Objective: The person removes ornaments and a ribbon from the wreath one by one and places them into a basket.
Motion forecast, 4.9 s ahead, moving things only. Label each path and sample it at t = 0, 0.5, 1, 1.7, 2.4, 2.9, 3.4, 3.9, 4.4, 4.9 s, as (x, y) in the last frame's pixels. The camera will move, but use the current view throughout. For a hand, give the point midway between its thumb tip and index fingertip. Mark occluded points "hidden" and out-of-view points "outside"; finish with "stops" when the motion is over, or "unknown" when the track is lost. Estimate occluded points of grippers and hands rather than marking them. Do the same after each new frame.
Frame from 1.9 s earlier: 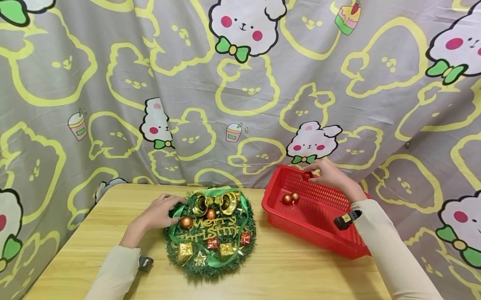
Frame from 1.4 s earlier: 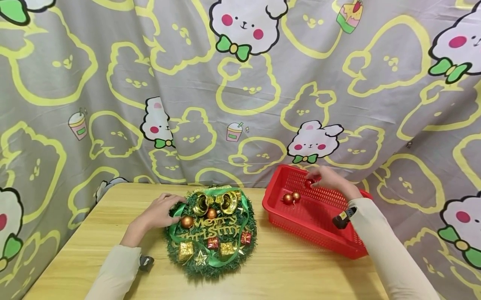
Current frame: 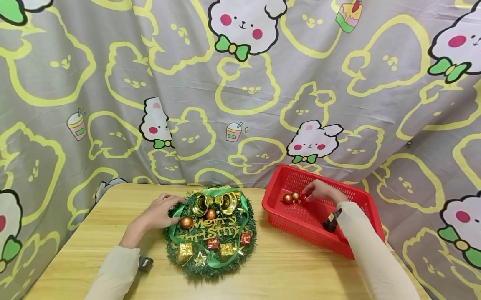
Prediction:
right hand: (306, 199) (306, 201) (306, 201) (307, 199) (303, 187) (283, 174) (246, 177) (215, 186) (197, 196) (187, 210)

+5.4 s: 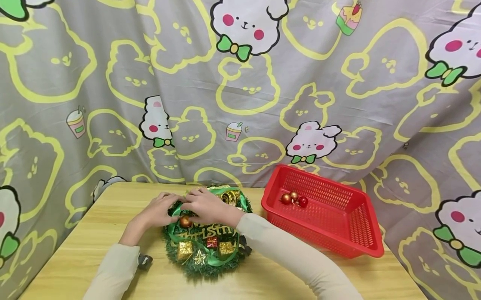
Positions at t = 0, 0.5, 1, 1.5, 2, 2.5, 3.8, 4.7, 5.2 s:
copper-gold ball ornament: (186, 222) (186, 221) (185, 221) (185, 221) (184, 220) (187, 220) (217, 201) (267, 175) (287, 171)
right hand: (182, 217) (182, 222) (182, 223) (182, 224) (181, 224) (184, 221) (215, 203) (267, 178) (289, 173)

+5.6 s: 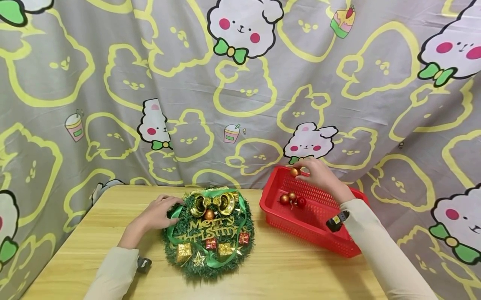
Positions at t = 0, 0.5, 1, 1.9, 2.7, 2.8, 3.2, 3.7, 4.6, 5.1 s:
copper-gold ball ornament: (295, 172) (303, 177) (309, 184) (310, 195) (311, 201) stops
right hand: (296, 174) (304, 178) (310, 186) (313, 198) (312, 203) (312, 204) (312, 205) (313, 204) (310, 190) (291, 173)

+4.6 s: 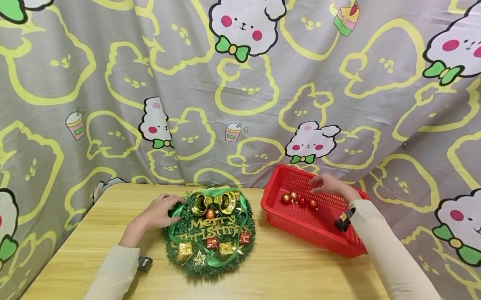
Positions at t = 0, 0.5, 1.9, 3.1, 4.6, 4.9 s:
right hand: (312, 189) (293, 173) (213, 193) (209, 216) (209, 213) (210, 212)

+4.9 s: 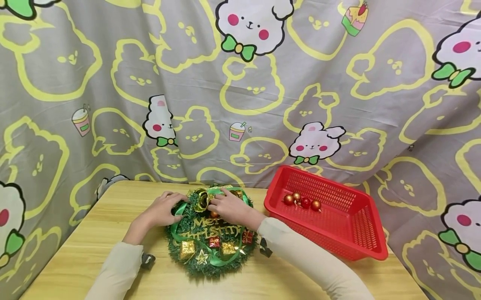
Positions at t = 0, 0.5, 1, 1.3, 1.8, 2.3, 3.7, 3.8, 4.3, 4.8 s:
copper-gold ball ornament: (214, 213) (215, 214) (216, 214) (215, 213) (215, 210) (222, 197) (288, 170) (291, 171) (310, 178) (316, 186)
right hand: (213, 211) (215, 213) (214, 214) (214, 214) (213, 212) (219, 200) (286, 171) (291, 172) (310, 179) (316, 189)

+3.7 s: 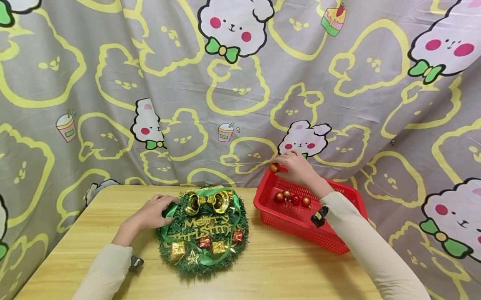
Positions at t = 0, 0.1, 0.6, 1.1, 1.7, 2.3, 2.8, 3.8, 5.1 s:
copper-gold ball ornament: (274, 167) (278, 168) (297, 175) (304, 183) (303, 187) (301, 192) (302, 195) stops
right hand: (273, 170) (278, 170) (297, 176) (304, 186) (303, 191) (303, 194) (303, 193) (283, 171) (208, 183)

